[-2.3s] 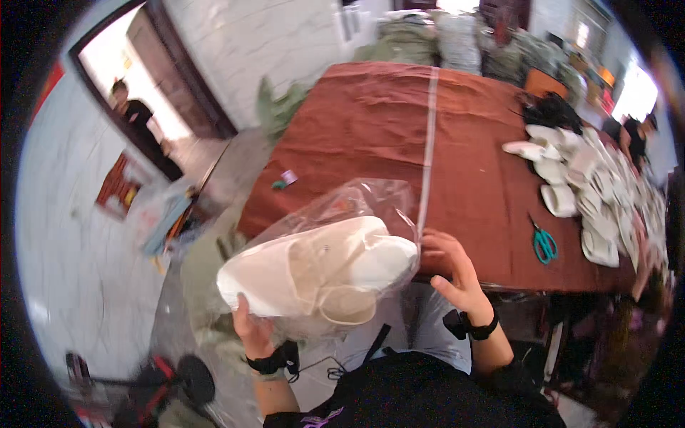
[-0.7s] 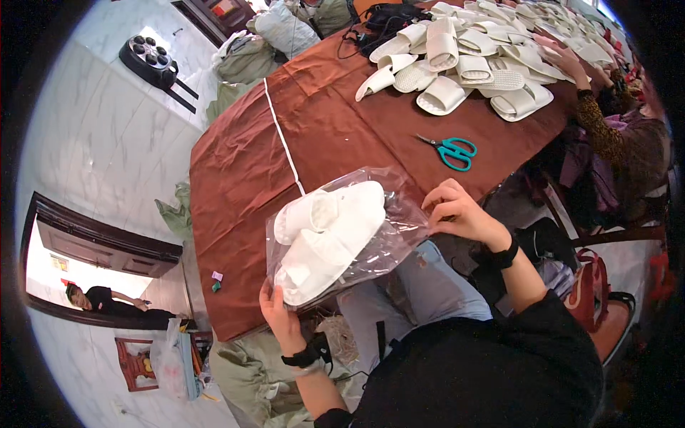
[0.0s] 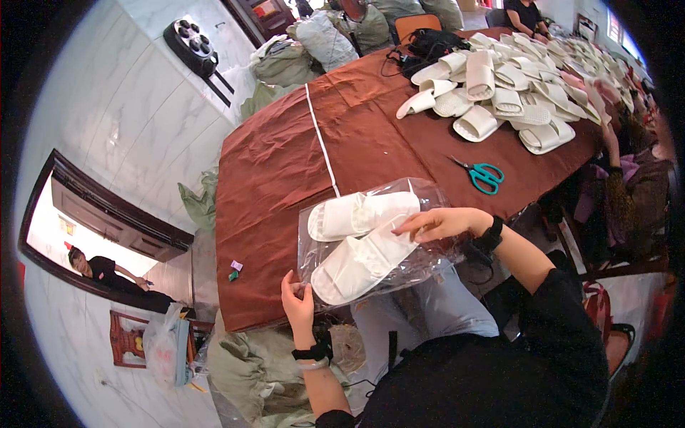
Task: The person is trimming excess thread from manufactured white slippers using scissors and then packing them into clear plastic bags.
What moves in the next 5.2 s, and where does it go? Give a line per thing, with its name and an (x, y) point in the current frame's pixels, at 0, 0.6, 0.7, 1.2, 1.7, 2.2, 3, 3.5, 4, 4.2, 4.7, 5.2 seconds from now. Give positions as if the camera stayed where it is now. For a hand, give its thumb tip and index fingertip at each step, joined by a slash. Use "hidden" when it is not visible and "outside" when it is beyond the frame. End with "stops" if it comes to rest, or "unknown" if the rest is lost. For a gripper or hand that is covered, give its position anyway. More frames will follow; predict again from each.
clear plastic bag: (372, 242) (372, 244) (370, 242) (360, 240) (349, 240) (354, 247) (336, 255) (298, 258) (292, 247) (258, 215) (265, 205) (288, 209)
white slipper: (362, 263) (368, 261) (371, 260) (362, 258) (364, 255) (359, 263) (413, 246) (426, 191) (431, 214) stops
white slipper: (359, 214) (348, 218) (350, 217) (337, 221) (335, 217) (332, 227) (394, 208) (419, 148) (436, 176) (443, 178) (441, 178) (435, 180)
left hand: (306, 284)/(292, 273) (296, 269)/(290, 263) (300, 266)/(298, 266) (299, 268)/(300, 273) (299, 265)/(299, 268) (301, 266)/(300, 267) (273, 275)/(276, 276) (244, 303)/(251, 303) (208, 235)/(211, 234) (184, 236)/(186, 233) (239, 263)/(239, 258) (284, 250)/(266, 238)
right hand: (415, 239)/(405, 235) (423, 195)/(425, 198) (419, 205)/(426, 211) (407, 173)/(399, 183) (372, 241)/(368, 232) (357, 240)/(358, 233) (420, 219)/(414, 213) (452, 173)/(448, 164) (444, 193)/(445, 188) (444, 197)/(445, 192) (444, 197)/(445, 191) (437, 197)/(439, 193)

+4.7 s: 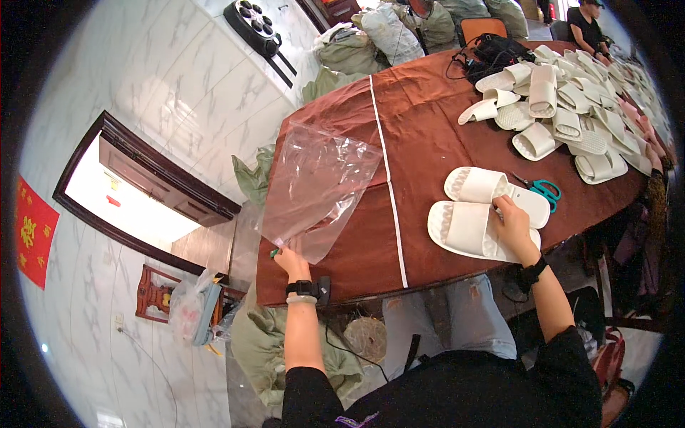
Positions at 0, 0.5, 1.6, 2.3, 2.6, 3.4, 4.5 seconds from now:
clear plastic bag: (318, 190) (341, 198) (332, 200) stops
white slipper: (477, 230) (475, 231) (429, 259) (417, 258) stops
white slipper: (493, 193) (488, 193) (423, 212) stops
teal-handled scissors: (541, 190) (541, 190) (533, 188) (506, 249) (501, 270) (439, 291) (503, 254)
left hand: (283, 242)/(284, 237) (330, 237)/(314, 223) (418, 289)/(406, 257) (427, 234)/(425, 225) (421, 220)/(420, 222) (396, 275)/(395, 268) (284, 354)/(284, 352)
right hand: (494, 212)/(495, 207) (487, 212)/(489, 207) (537, 195)/(540, 178) (513, 262)/(505, 234) (506, 286)/(494, 259) (440, 289)/(425, 295) (496, 248)/(489, 239)

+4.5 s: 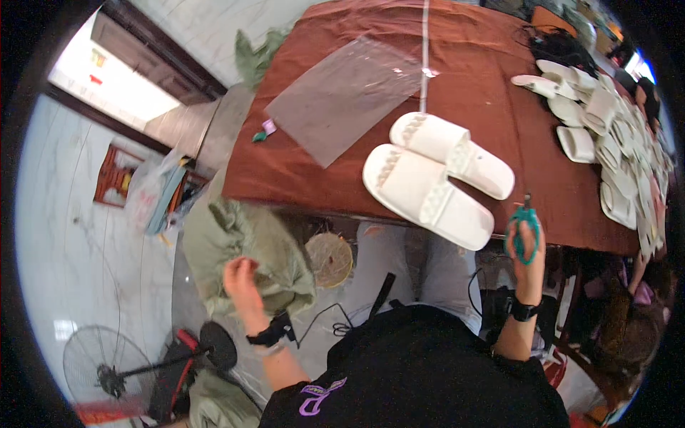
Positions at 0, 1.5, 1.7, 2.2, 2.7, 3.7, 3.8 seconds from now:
white slipper: (426, 196) (426, 196) (426, 196) (410, 191) (438, 232) (641, 125) (639, 120)
white slipper: (452, 153) (452, 150) (450, 151) (486, 164) (460, 231) (647, 120) (645, 116)
teal-handled scissors: (523, 230) (543, 196) stops
left hand: (242, 263)/(242, 259) (321, 260)/(316, 256) (322, 229)/(318, 221) (368, 164)/(360, 156) (383, 170)/(390, 167) (333, 209)/(343, 206) (326, 211)/(335, 207)
right hand: (522, 221)/(515, 208) (471, 176)/(471, 164) (443, 148)/(444, 144) (519, 179)/(505, 171) (493, 234)/(491, 232) unknown

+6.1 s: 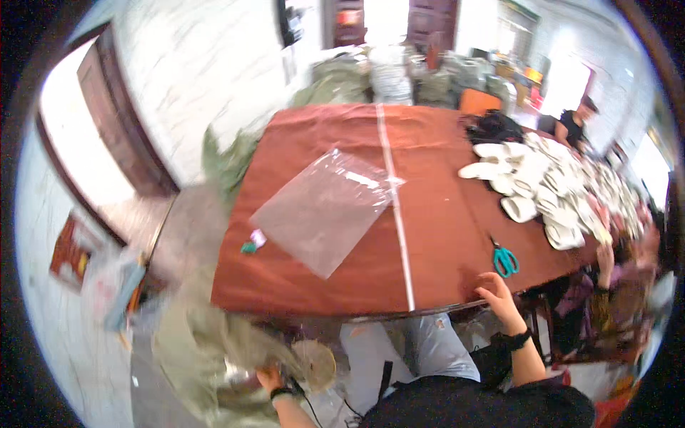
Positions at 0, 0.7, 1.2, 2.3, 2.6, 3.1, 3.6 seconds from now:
clear plastic bag: hidden hidden (215, 296) (458, 284) (452, 285) (471, 291) (452, 287)
white slipper: hidden hidden (222, 287) (436, 260) (428, 268) (441, 289) (432, 297)
white slipper: hidden hidden hidden (471, 255) (464, 260) (472, 266) (459, 273)
left hand: (261, 368)/(257, 365) (381, 257)/(380, 250) (346, 320)/(344, 313) (429, 347)/(439, 341) (432, 363)/(440, 357) (439, 326)/(446, 320) (405, 268)/(398, 269)
right hand: (475, 291)/(476, 278) (470, 293)/(470, 282) (470, 294)/(470, 283) (505, 297)/(510, 281) (482, 345)/(477, 335) (489, 311)/(499, 292) (472, 306)/(470, 294)

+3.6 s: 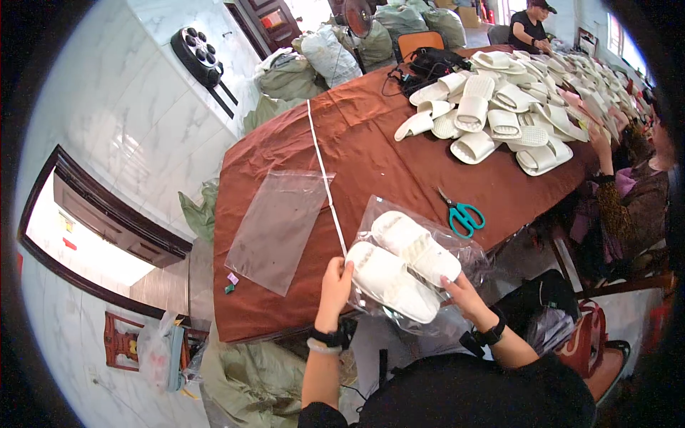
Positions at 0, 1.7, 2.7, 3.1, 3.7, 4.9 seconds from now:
clear plastic bag: (412, 265) (386, 289) (264, 205) (278, 209) (272, 221) (278, 242)
white slipper: (392, 282) (407, 341) (440, 261) (388, 267) (394, 267) (395, 255)
white slipper: (416, 248) (407, 288) (467, 210) (402, 216) (404, 222) (365, 234)
left hand: (351, 264)/(349, 264) (318, 276)/(318, 274) (246, 266)/(246, 266) (251, 272)/(237, 266) (270, 270)/(260, 270) (362, 297)/(362, 293)
right hand: (441, 279)/(442, 264) (448, 323)/(437, 313) (483, 264)/(478, 246) (427, 257)/(418, 245) (428, 253)/(420, 247) (462, 224)/(462, 209)

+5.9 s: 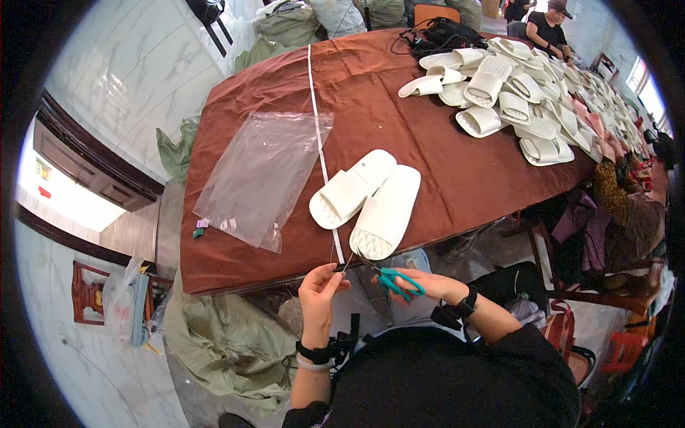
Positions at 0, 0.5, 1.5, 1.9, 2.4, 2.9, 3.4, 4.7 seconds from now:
teal-handled scissors: (394, 279) (422, 250) (454, 169) stops
white slipper: (385, 212) (385, 212) (385, 212) (389, 216) (415, 218) (466, 193) (418, 243) hidden
white slipper: (352, 188) (352, 188) (352, 188) (352, 188) (352, 189) (329, 224) (371, 259) hidden
left hand: (338, 274)/(335, 265) (266, 302)/(260, 294) (320, 329)/(314, 330) (268, 312)/(259, 312) (325, 211)/(304, 197) (282, 260)/(276, 246) (320, 271)/(322, 253) (252, 333)/(249, 329)
right hand: (394, 279)/(375, 281) (421, 254)/(411, 240) (433, 192)/(432, 172) (394, 214)/(383, 187) (419, 275)/(406, 229) (510, 206)/(489, 184) (446, 242)/(424, 233) (466, 175)/(448, 168)

